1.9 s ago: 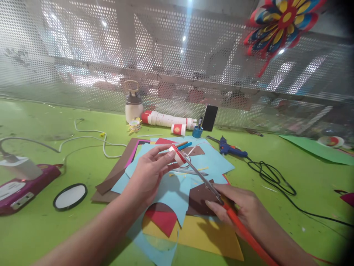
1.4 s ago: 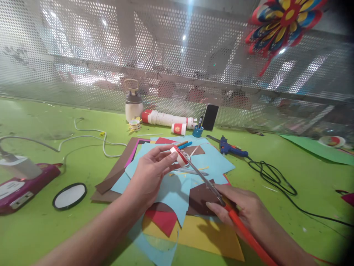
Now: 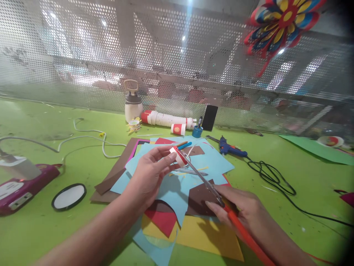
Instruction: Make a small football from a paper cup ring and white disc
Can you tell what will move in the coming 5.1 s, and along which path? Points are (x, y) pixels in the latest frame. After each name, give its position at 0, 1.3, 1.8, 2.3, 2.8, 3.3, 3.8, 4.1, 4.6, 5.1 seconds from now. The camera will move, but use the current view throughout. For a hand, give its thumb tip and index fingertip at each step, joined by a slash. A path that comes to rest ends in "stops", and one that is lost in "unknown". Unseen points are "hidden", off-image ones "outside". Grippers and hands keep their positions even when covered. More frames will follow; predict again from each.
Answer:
right hand: (211, 203)/(208, 202) (212, 201)/(207, 199) (212, 202)/(208, 200) (213, 201)/(208, 201) (213, 201)/(208, 200) (213, 200)/(208, 199) (216, 200)/(210, 201) (216, 200)/(208, 195) (216, 202)/(209, 200) (219, 203)/(210, 203)

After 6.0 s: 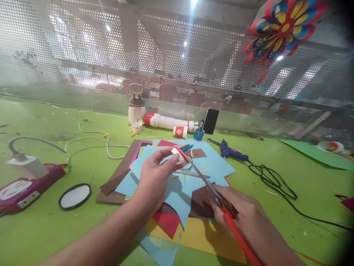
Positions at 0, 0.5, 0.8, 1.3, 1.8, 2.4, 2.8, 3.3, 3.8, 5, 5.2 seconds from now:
left hand: (183, 153)/(178, 151) (183, 154)/(177, 146) (184, 155)/(180, 147) (184, 155)/(181, 149) (186, 156)/(182, 150) (184, 155)/(179, 149) (186, 157)/(181, 150) (187, 158)/(183, 152) (188, 158)/(184, 151) (184, 155)/(182, 150) (185, 155)/(179, 148)
right hand: (220, 204)/(209, 201) (223, 206)/(210, 200) (223, 205)/(211, 198) (223, 205)/(212, 200) (224, 207)/(214, 203) (224, 209)/(211, 202) (225, 210)/(210, 197) (226, 208)/(211, 193) (226, 207)/(211, 191) (228, 209)/(215, 200) (228, 208)/(213, 195)

